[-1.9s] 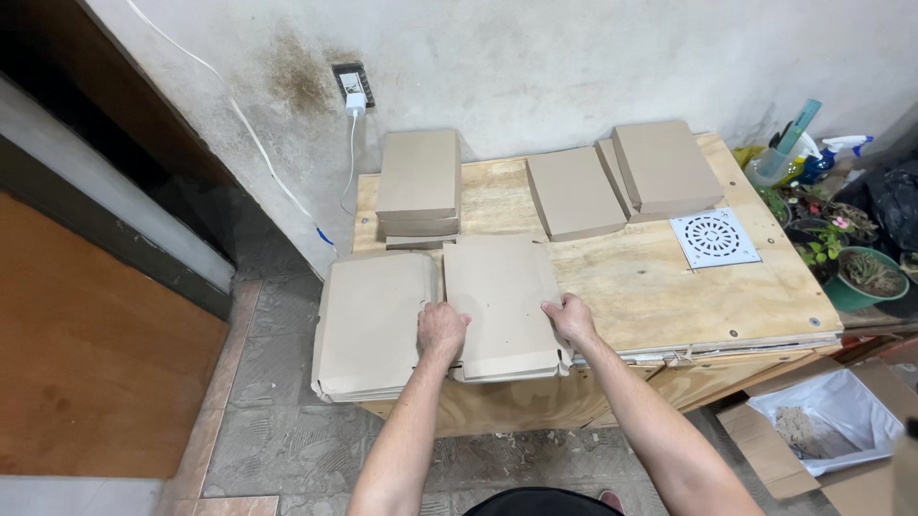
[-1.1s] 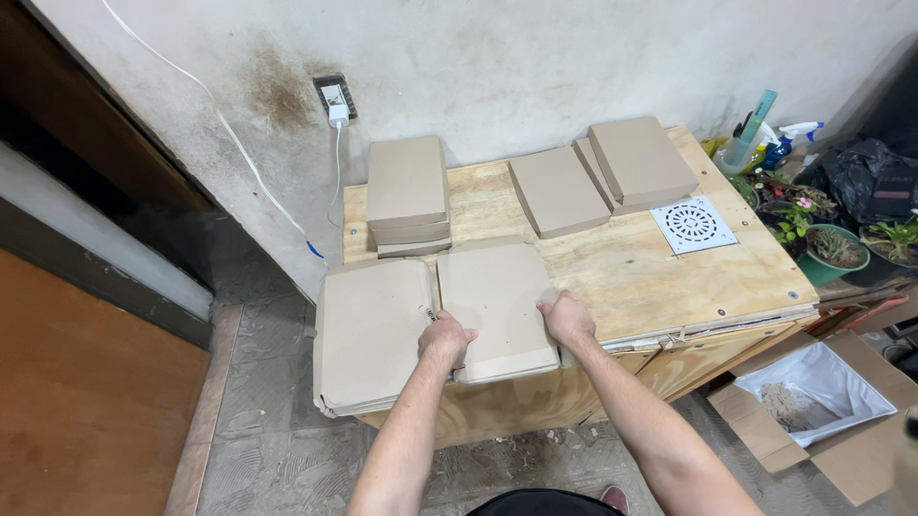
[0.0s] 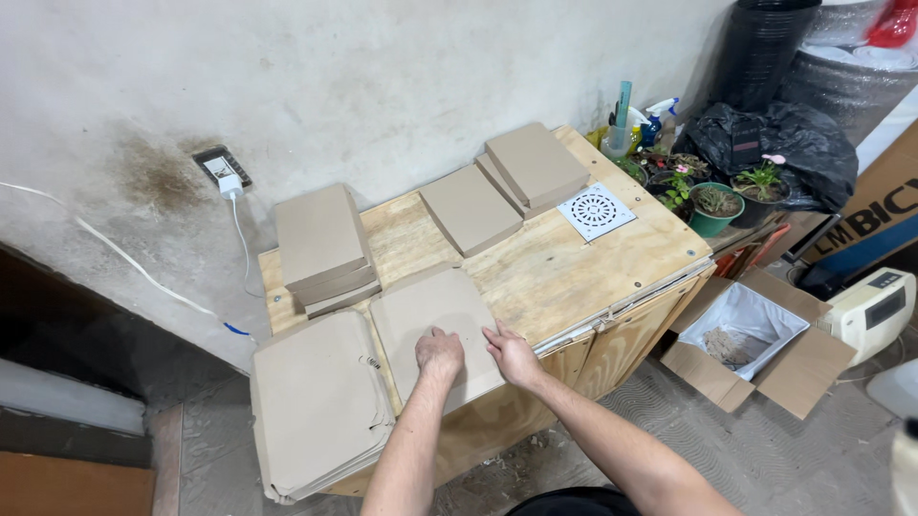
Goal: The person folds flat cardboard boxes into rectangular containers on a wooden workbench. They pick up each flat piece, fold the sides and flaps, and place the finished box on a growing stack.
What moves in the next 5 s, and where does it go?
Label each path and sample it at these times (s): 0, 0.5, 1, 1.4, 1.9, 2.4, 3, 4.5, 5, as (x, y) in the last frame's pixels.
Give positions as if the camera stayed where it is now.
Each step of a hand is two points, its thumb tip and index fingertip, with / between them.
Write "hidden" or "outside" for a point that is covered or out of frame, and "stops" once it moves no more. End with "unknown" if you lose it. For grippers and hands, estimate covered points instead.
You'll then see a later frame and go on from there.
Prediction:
left hand: (456, 348)/(457, 335) (494, 355)/(443, 332) (483, 356)/(460, 324) (520, 311)/(499, 300) (553, 294)/(536, 284) stops
right hand: (487, 345)/(480, 327) (549, 328)/(542, 328) (658, 199)/(680, 168) (624, 234)/(605, 237) (595, 218)/(591, 222) (572, 178)/(571, 198) (579, 154)/(576, 168) (584, 148)/(587, 153) (622, 160)/(623, 156)

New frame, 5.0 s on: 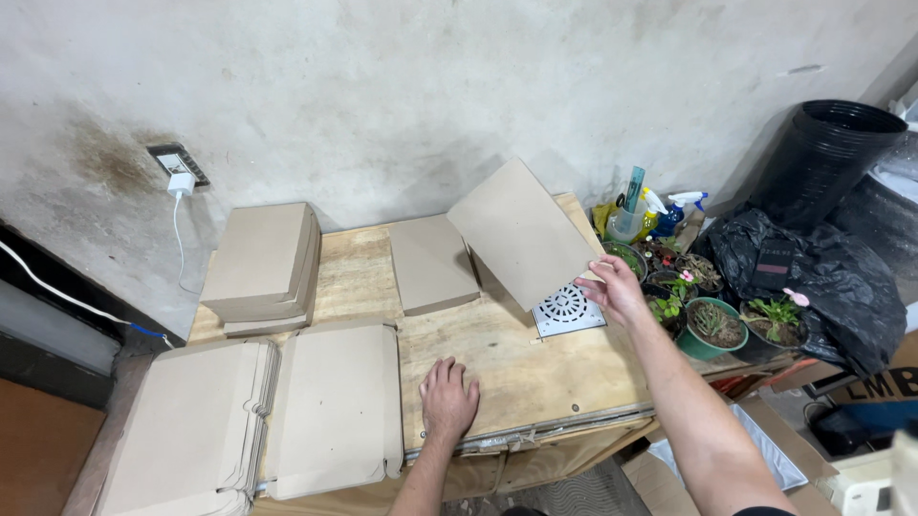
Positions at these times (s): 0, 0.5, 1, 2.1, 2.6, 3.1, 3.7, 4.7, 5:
brown cardboard box lid: (522, 234) (513, 342) (524, 368) (542, 399) (529, 372) (544, 394) (554, 379) (546, 391) (546, 389)
left hand: (475, 381)/(463, 366) (414, 348)/(425, 335) (453, 354)/(451, 354) (477, 376)/(480, 359) (460, 378)/(450, 350) (455, 358)/(440, 347) (474, 364)/(462, 356) (473, 377)/(475, 359) (476, 378)/(479, 362)
right hand: (590, 265)/(593, 260) (584, 339)/(585, 330) (586, 351)/(581, 335) (494, 367)/(478, 352) (530, 348)/(518, 326) (564, 345)/(568, 318) (482, 399)/(489, 403) (489, 376)/(475, 346) (488, 380)/(474, 340)

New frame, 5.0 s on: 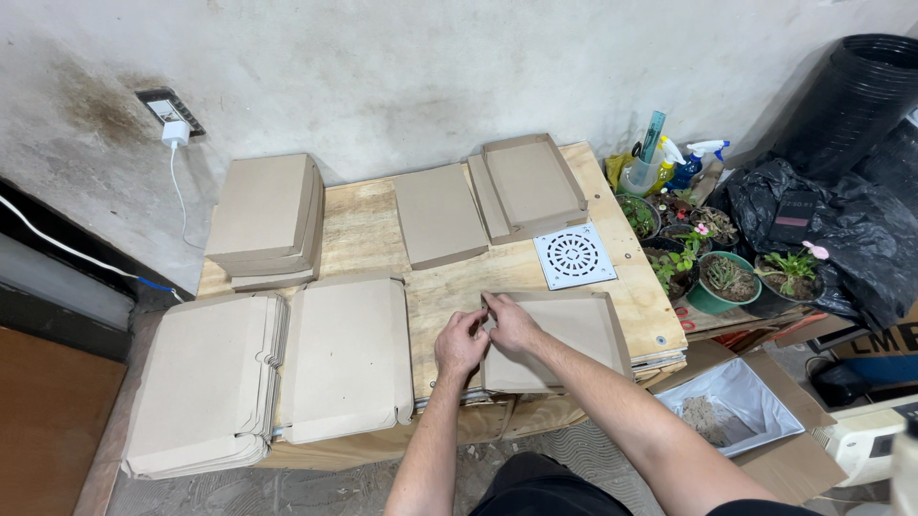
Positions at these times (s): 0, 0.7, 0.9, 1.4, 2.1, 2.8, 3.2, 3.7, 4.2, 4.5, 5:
brown cardboard box lid: (554, 341) (552, 354) (548, 365) (534, 367) (530, 369) (531, 370) (532, 370) (530, 368) (523, 364) (530, 323) (532, 294)
left hand: (483, 330)/(487, 315) (469, 312)/(470, 317) (469, 309)/(472, 318) (476, 318)/(473, 319) (484, 328)/(484, 312) (483, 329)/(483, 313) (485, 331)/(485, 313) (485, 333)/(484, 313) (472, 319)/(473, 319) (474, 294)/(479, 287) (494, 338)/(481, 318)
right hand: (496, 332)/(482, 293) (540, 313)/(536, 305) (523, 324)/(518, 317) (485, 350)/(482, 347) (495, 330)/(481, 298) (496, 329)/(482, 297) (488, 334)/(478, 296) (487, 336)/(477, 293) (568, 314)/(575, 306) (594, 285)/(589, 281) (597, 316)/(598, 304)

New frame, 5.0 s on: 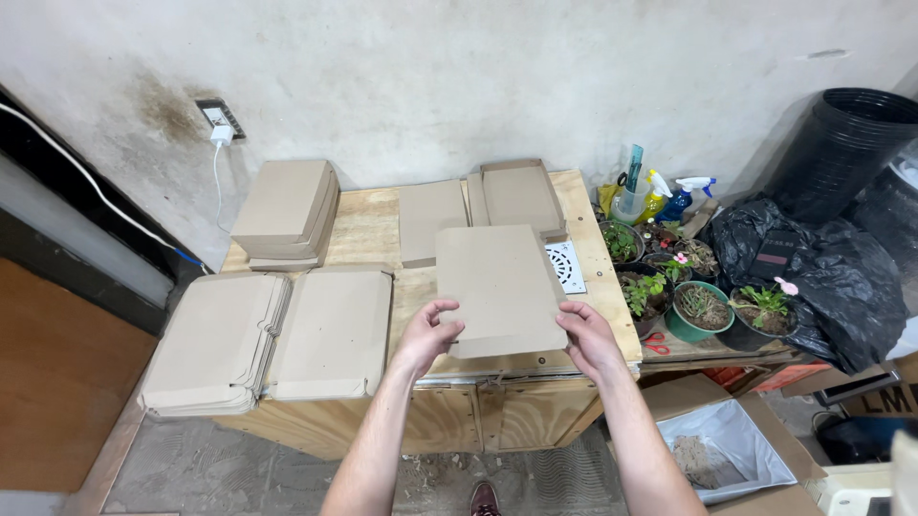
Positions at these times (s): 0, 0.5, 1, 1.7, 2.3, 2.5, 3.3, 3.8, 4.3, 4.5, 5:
brown cardboard box lid: (501, 290) (469, 321) (390, 324) (343, 332) (343, 330) (345, 331) (344, 334) stops
left hand: (461, 323)/(454, 306) (431, 373)/(430, 335) (348, 360)/(336, 325) (316, 297)/(318, 265) (320, 302)/(315, 283) (318, 308)/(312, 289) (330, 314)/(317, 292) (327, 315)/(315, 294) (331, 318)/(321, 300) (333, 319)/(333, 304) (431, 343)/(434, 326)
right hand: (557, 315)/(562, 306) (514, 357)/(527, 325) (439, 357)/(445, 332) (373, 360)/(387, 340) (375, 353)/(402, 341) (382, 358)/(407, 343) (369, 353)/(400, 340) (372, 353)/(400, 346) (370, 354)/(398, 344) (371, 350)/(398, 341) (457, 303)/(459, 300)

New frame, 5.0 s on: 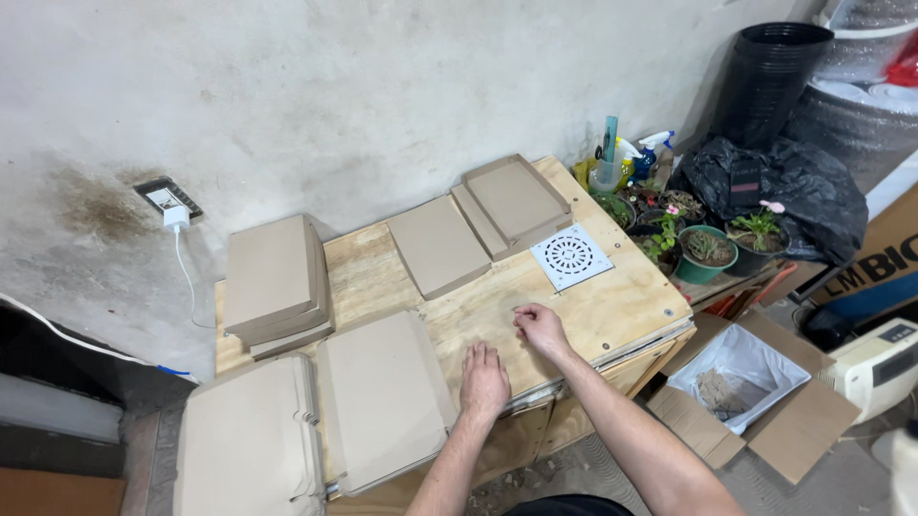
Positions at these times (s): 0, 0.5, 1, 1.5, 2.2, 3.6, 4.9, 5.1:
brown cardboard box tray: (515, 198) (531, 189) (545, 207) (563, 274) (580, 351) (575, 336) (606, 387) (605, 388)
left hand: (502, 368)/(495, 349) (519, 351)/(503, 337) (525, 355)/(512, 341) (513, 340)/(477, 334) (515, 357)/(504, 335) (512, 343)/(507, 322) (556, 327)/(548, 322) (556, 334)/(551, 324)
right hand: (514, 317)/(512, 314) (552, 246)/(549, 225) (567, 241)/(571, 244) (636, 263)/(631, 250) (606, 309)/(611, 305) (527, 334)/(507, 306) (574, 322)/(553, 310) (572, 326)/(552, 314)

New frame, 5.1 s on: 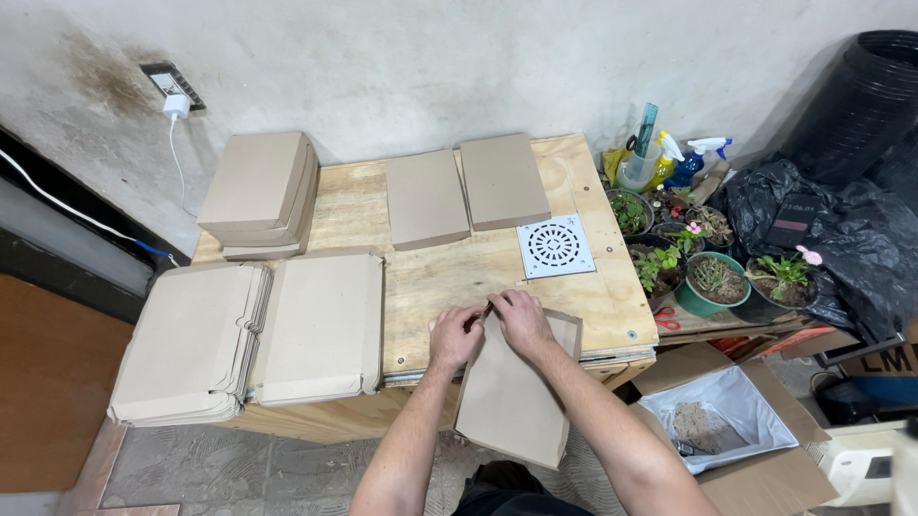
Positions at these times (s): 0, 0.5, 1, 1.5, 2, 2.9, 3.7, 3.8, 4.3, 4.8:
brown cardboard box tray: (518, 384) (518, 385) (509, 388) (509, 389) (507, 391) (534, 334) (539, 339) (538, 335) (534, 321) (519, 264)
left hand: (482, 319)/(485, 308) (481, 319)/(485, 309) (480, 319)/(483, 310) (482, 321)/(485, 311) (483, 324)/(488, 313) (471, 326)/(469, 302) (473, 330)/(474, 303) (469, 326)/(467, 302) (468, 315)/(460, 307) (427, 267)/(441, 264)
right hand: (504, 315)/(491, 297) (501, 318)/(489, 301) (500, 317)/(489, 301) (497, 308)/(489, 298) (493, 308)/(486, 300) (578, 298)/(577, 288) (490, 316)/(472, 289) (498, 312)/(481, 288) (596, 297)/(605, 280) (600, 261)/(593, 244)

